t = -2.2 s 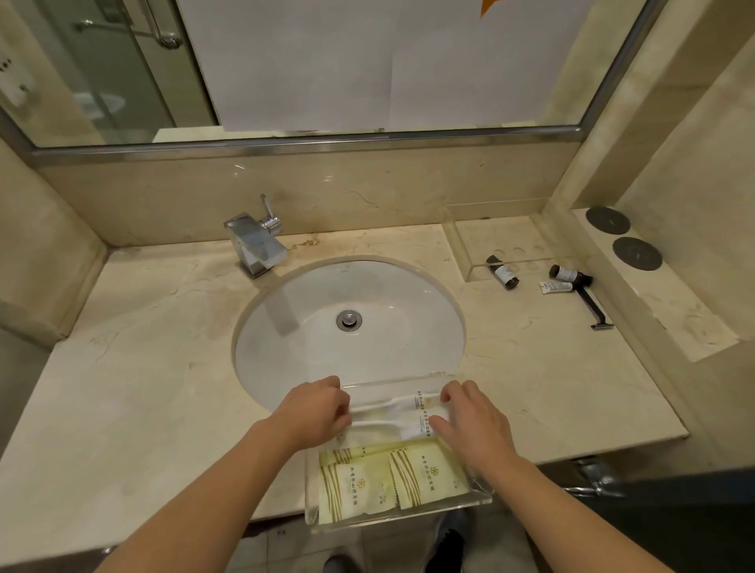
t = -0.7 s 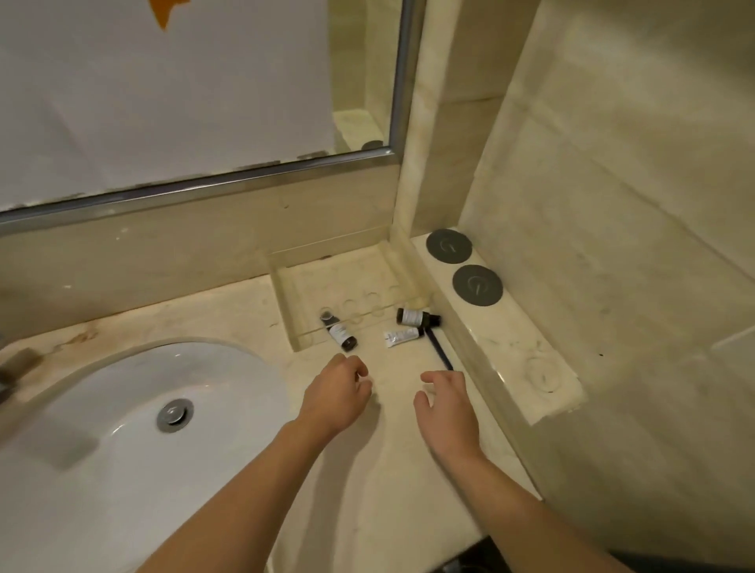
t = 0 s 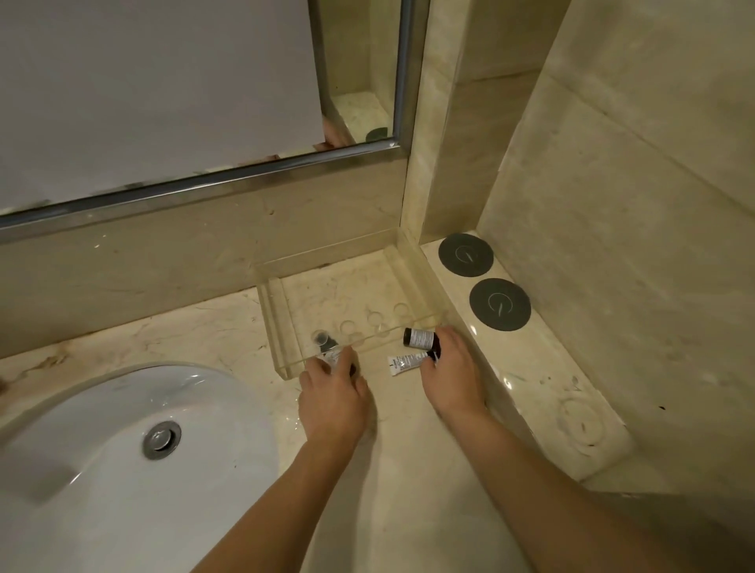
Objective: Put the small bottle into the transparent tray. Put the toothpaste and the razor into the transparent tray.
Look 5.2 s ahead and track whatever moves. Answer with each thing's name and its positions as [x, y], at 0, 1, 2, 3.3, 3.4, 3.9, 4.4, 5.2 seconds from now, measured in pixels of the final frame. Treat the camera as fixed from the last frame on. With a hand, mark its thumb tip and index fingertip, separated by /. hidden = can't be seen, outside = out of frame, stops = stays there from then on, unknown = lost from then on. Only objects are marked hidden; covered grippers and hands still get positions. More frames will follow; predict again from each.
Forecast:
small dark bottle with white label: [332, 352] [265, 437] outside outside outside outside stops
small dark bottle with white label: [421, 339] [351, 409] outside outside outside outside stops
left hand: [357, 374]/[351, 358] [236, 436]/[255, 445] outside outside outside outside [292, 527]/[295, 506] [403, 382]/[414, 357]
right hand: [430, 356]/[430, 335] [380, 389]/[367, 417] outside outside outside outside [385, 523]/[388, 499] [460, 427]/[456, 406]

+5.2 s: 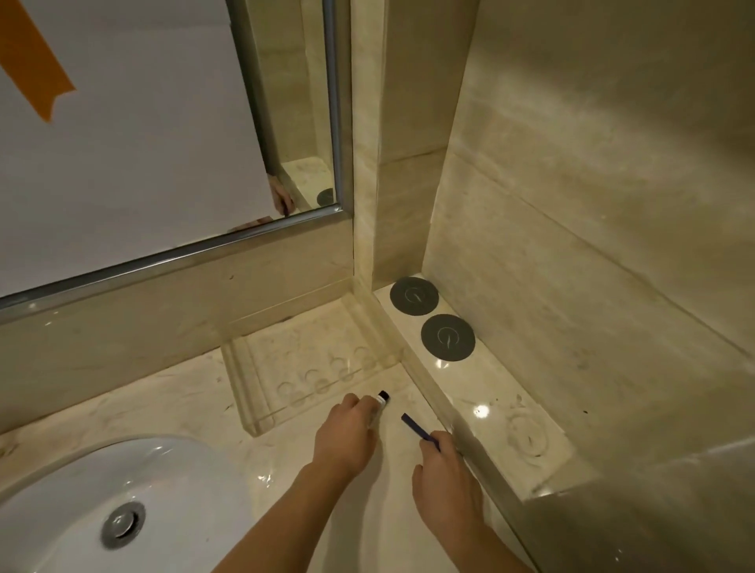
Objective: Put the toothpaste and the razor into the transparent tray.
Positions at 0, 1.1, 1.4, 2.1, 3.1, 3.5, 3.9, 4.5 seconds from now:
small white toothpaste tube: [380, 401] [348, 454] [301, 507] outside outside outside outside outside
black razor: [421, 431] [370, 456] outside outside outside outside stops
left hand: [368, 422]/[377, 396] [318, 483]/[310, 500] outside outside outside outside outside outside
right hand: [425, 458]/[421, 438] [371, 457]/[363, 489] [298, 537]/outside outside outside outside outside outside

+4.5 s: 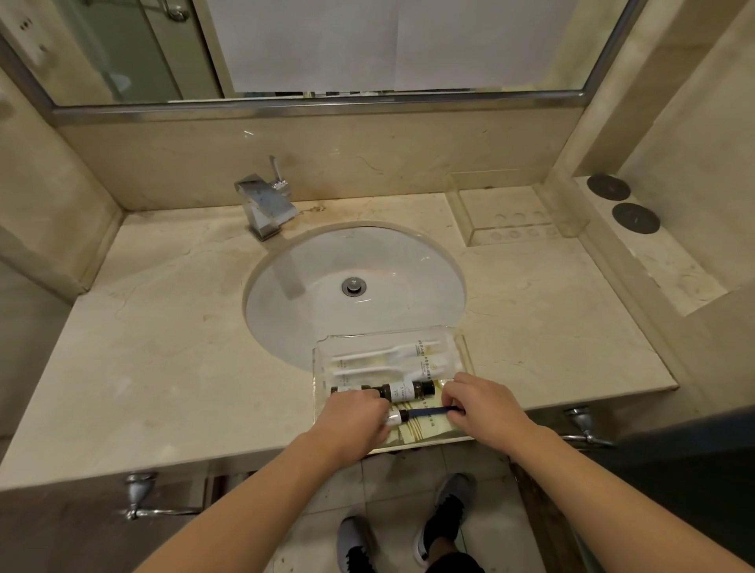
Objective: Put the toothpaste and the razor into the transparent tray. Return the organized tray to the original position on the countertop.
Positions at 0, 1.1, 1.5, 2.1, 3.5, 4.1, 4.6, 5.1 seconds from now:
transparent tray: [392, 390] [424, 373] [485, 328] [521, 291] [495, 253] [495, 234] [500, 222] [504, 218]
small white toothpaste tube: [393, 417] [459, 359] stops
black razor: [433, 411] [502, 373] stops
left hand: [387, 420]/[375, 421] [351, 343]/[352, 356] [427, 284]/[431, 298] [479, 245]/[489, 255] [474, 241]/[458, 246] [471, 230]/[456, 228] [489, 223]/[475, 230] [494, 219]/[480, 228]
right hand: [446, 407]/[443, 403] [509, 349]/[505, 366] [575, 310]/[574, 323] [600, 280]/[593, 287] [565, 246]/[559, 263] [553, 239]/[562, 247] [553, 218]/[561, 229] [554, 216]/[572, 226]

